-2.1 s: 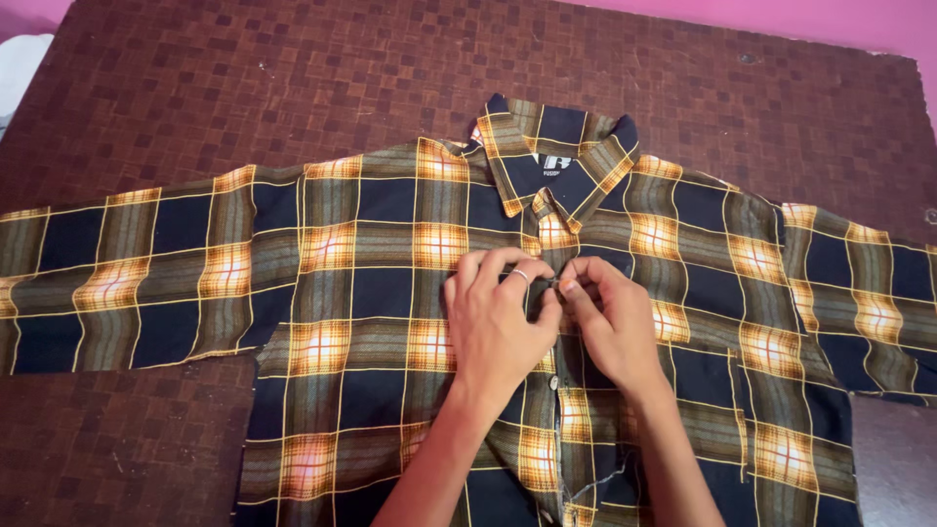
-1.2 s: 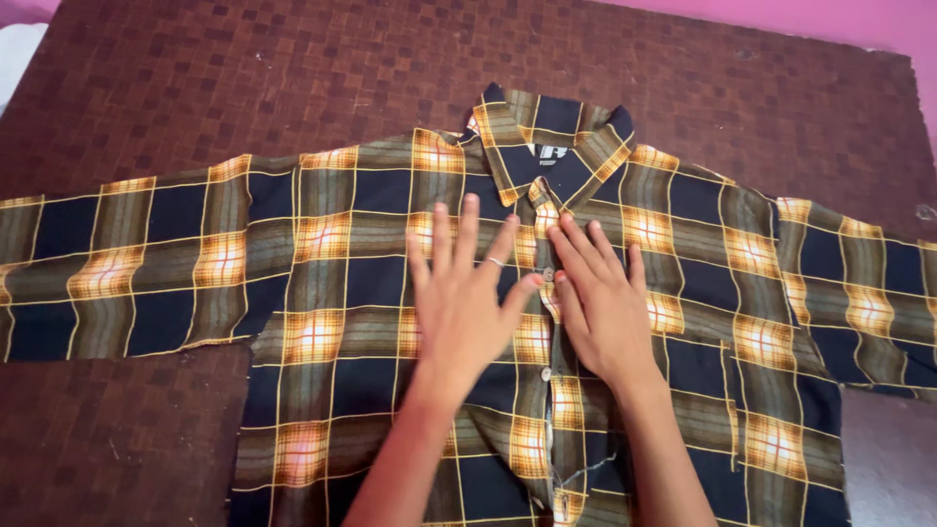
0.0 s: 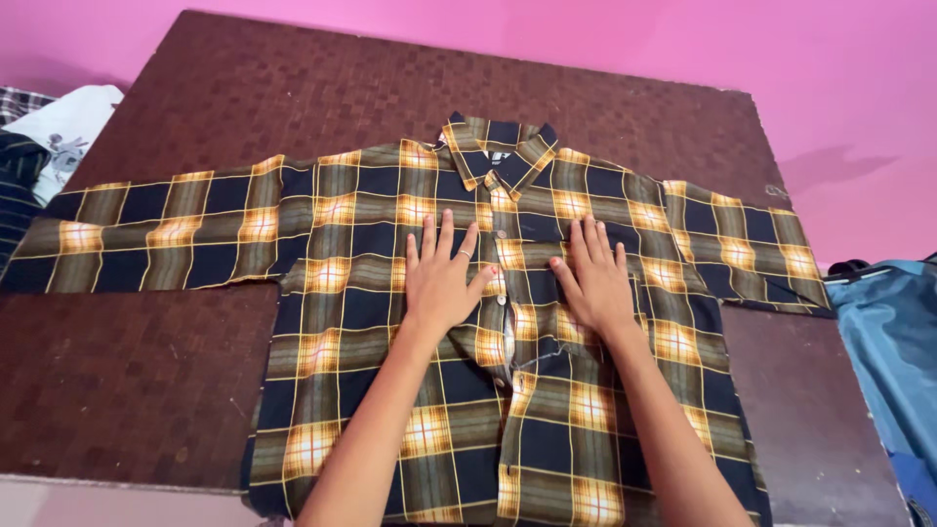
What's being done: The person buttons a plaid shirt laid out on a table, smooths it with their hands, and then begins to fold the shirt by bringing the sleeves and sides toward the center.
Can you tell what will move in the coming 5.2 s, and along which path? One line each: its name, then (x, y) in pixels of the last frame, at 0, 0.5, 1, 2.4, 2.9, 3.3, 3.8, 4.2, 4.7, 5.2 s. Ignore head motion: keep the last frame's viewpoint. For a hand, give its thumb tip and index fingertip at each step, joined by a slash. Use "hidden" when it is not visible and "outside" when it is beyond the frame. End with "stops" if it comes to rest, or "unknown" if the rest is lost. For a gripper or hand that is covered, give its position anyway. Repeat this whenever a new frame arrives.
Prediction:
navy and yellow plaid shirt: (505, 337) (508, 317) (508, 322) stops
left hand: (494, 267)/(473, 223) (493, 296)/(484, 269) (497, 310)/(496, 274) (511, 294)/(508, 285) (507, 295)/(510, 281) (508, 295)/(501, 281) (506, 291)/(508, 267) (508, 295)/(510, 275) (511, 293)/(503, 265) (504, 292)/(502, 273)
right hand: (554, 260)/(576, 219) (552, 265)/(540, 255) (512, 308)/(523, 286) (533, 296)/(527, 287) (536, 309)/(523, 297) (513, 304)/(529, 294) (514, 303)/(537, 301) (511, 307)/(529, 293) (512, 306)/(534, 281) (512, 304)/(527, 283)

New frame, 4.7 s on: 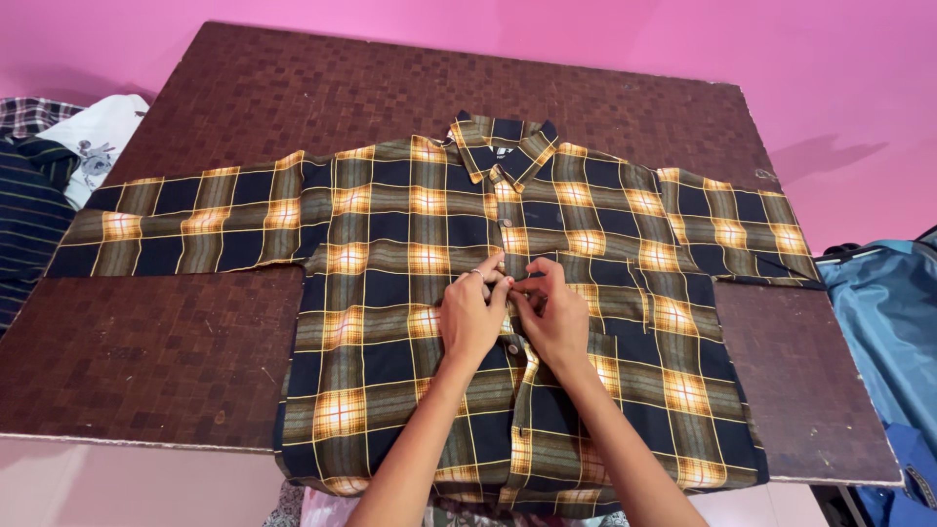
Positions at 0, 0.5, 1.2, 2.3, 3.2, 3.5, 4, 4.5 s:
left hand: (510, 279)/(503, 252) (504, 278)/(501, 259) (512, 279)/(504, 270) (508, 278)/(500, 275) (513, 278)/(506, 257) (518, 286)/(510, 242) (468, 271)/(460, 248) (443, 265)/(413, 224)
right hand: (512, 293)/(533, 267) (512, 290)/(526, 269) (513, 287)/(528, 265) (523, 283)/(543, 269) (529, 278)/(539, 263) (530, 278)/(541, 264) (530, 297)/(524, 275) (600, 267)/(621, 227)

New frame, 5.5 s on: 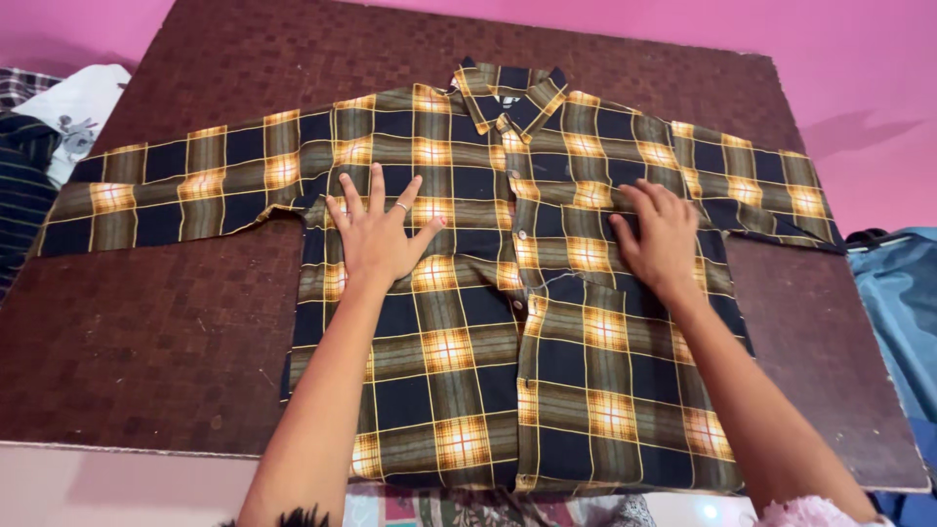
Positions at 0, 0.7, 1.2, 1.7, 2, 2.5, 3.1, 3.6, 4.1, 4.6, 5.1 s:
navy and yellow plaid shirt: (515, 266) (520, 267) (519, 266) (528, 269) (529, 273) (530, 273) (526, 269) (521, 265) (520, 249) (511, 226) (508, 226)
left hand: (445, 222)/(417, 178) (442, 218)/(417, 173) (448, 228)/(442, 223) (545, 369)/(545, 331) (550, 367)/(553, 336) (552, 381)/(545, 366) (507, 279)/(486, 225) (505, 283)/(475, 217) (502, 255)/(466, 186) (492, 211)/(457, 149) (480, 202)/(452, 143)
right hand: (613, 218)/(624, 185) (540, 319)/(525, 309) (576, 290)/(575, 251) (581, 289)/(581, 250) (581, 293)/(582, 252) (580, 292)/(582, 252) (618, 288)/(632, 239) (614, 246)/(634, 207) (539, 233)/(555, 187) (529, 192)/(543, 149) (616, 207)/(624, 164)

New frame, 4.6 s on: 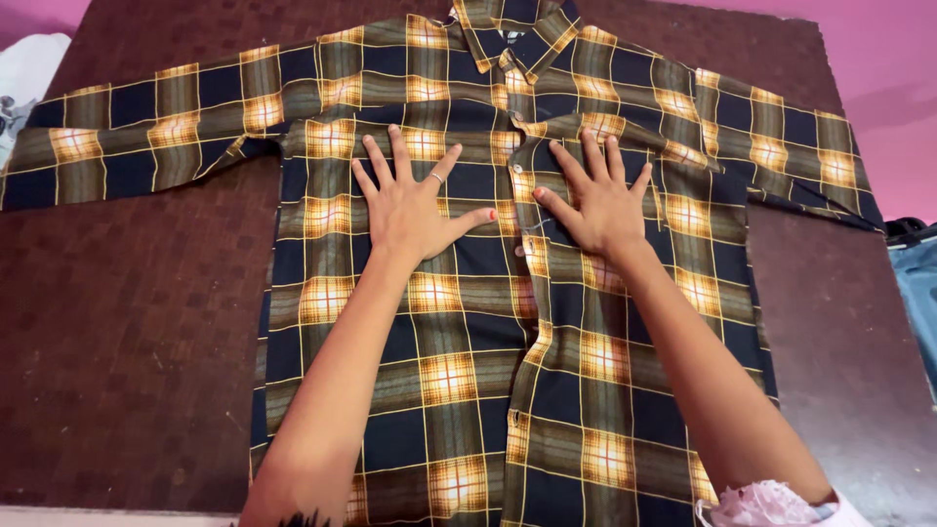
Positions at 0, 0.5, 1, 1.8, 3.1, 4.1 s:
navy and yellow plaid shirt: (517, 234) (513, 235) (524, 256) (535, 281) (539, 277) (533, 261)
left hand: (495, 218)/(454, 143) (480, 208)/(448, 137) (500, 261)/(489, 226) (545, 423)/(536, 395) (531, 300)/(530, 259) (532, 268)/(524, 257)
right hand: (538, 194)/(555, 143) (640, 214)/(651, 163) (653, 278)/(647, 244) (605, 315)/(599, 310) (564, 264)/(561, 238) (554, 252)/(556, 252)

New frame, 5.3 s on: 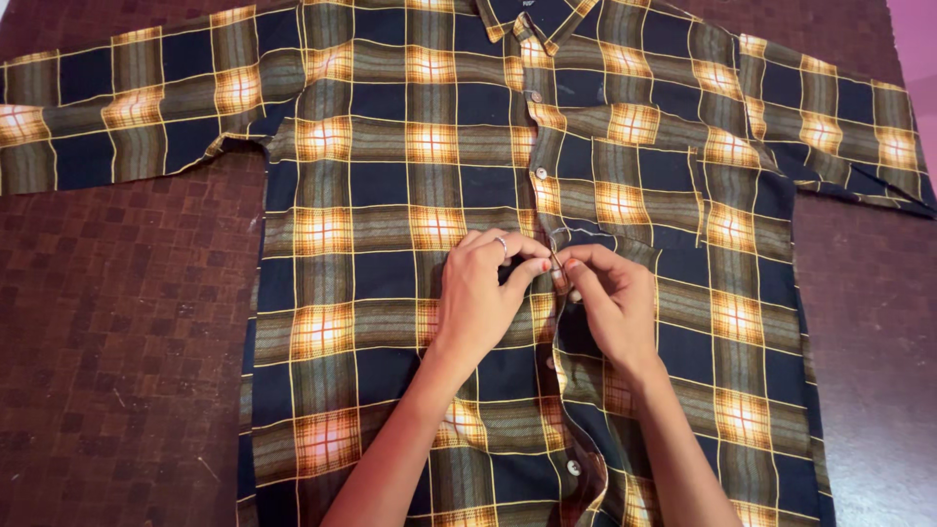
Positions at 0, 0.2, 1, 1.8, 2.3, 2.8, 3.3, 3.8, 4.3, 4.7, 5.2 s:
navy and yellow plaid shirt: (539, 266) (539, 265) (538, 265) (535, 260) (535, 260) (536, 259) (530, 256) (530, 251) (514, 234) (511, 237) (508, 242)
left hand: (546, 262)/(543, 252) (543, 261)/(542, 251) (542, 256)/(540, 254) (540, 254)/(535, 246) (538, 250)/(533, 240) (542, 251)/(538, 208) (530, 256)/(531, 191) (498, 229)/(473, 184) (472, 205)/(428, 149) (463, 205)/(432, 156) (535, 202)/(520, 200)
right hand: (571, 263)/(555, 261) (560, 269)/(554, 263) (549, 273)/(554, 263) (545, 265)/(552, 258) (549, 260)/(553, 256) (558, 255)/(555, 256) (548, 259)/(546, 250) (589, 230)/(591, 222) (586, 223)/(614, 172) (655, 221)/(696, 178) (653, 224)/(693, 184)

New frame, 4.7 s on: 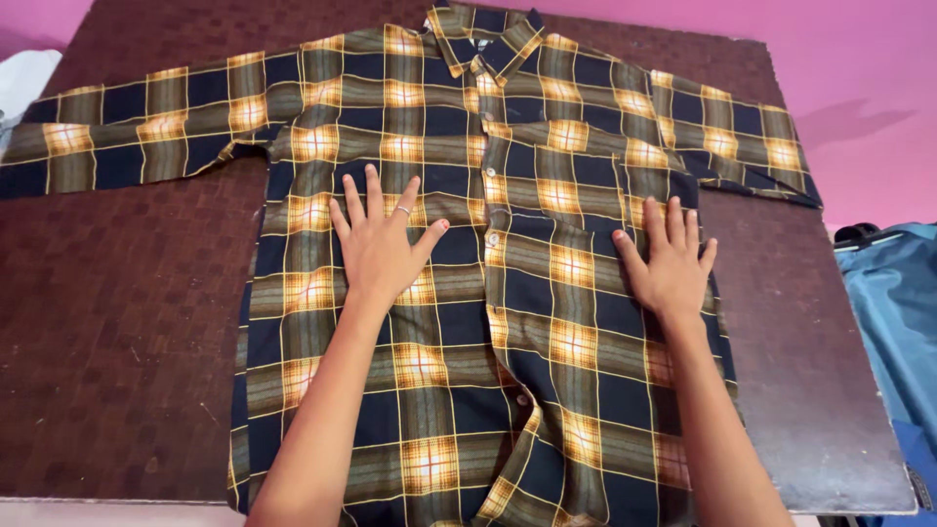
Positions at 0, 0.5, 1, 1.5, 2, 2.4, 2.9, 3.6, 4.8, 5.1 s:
navy and yellow plaid shirt: (488, 252) (485, 257) (483, 260) (481, 260) (485, 260) (485, 254) (486, 255) (492, 263) (497, 243) (494, 221)
left hand: (443, 222)/(414, 179) (507, 217)/(494, 216) (460, 211)/(455, 211) (489, 234)/(491, 222) (481, 218)/(460, 170) (493, 206)/(506, 179) (482, 208)/(480, 162) (502, 247)/(497, 224) (501, 246)/(463, 183) (498, 208)/(457, 147)
right hand: (618, 237)/(652, 199) (617, 239)/(650, 204) (616, 243)/(647, 209) (615, 243)/(646, 209) (619, 245)/(648, 204) (619, 242)/(647, 203) (617, 240)/(644, 204) (623, 246)/(646, 210) (506, 237)/(524, 190) (501, 200)/(519, 155)

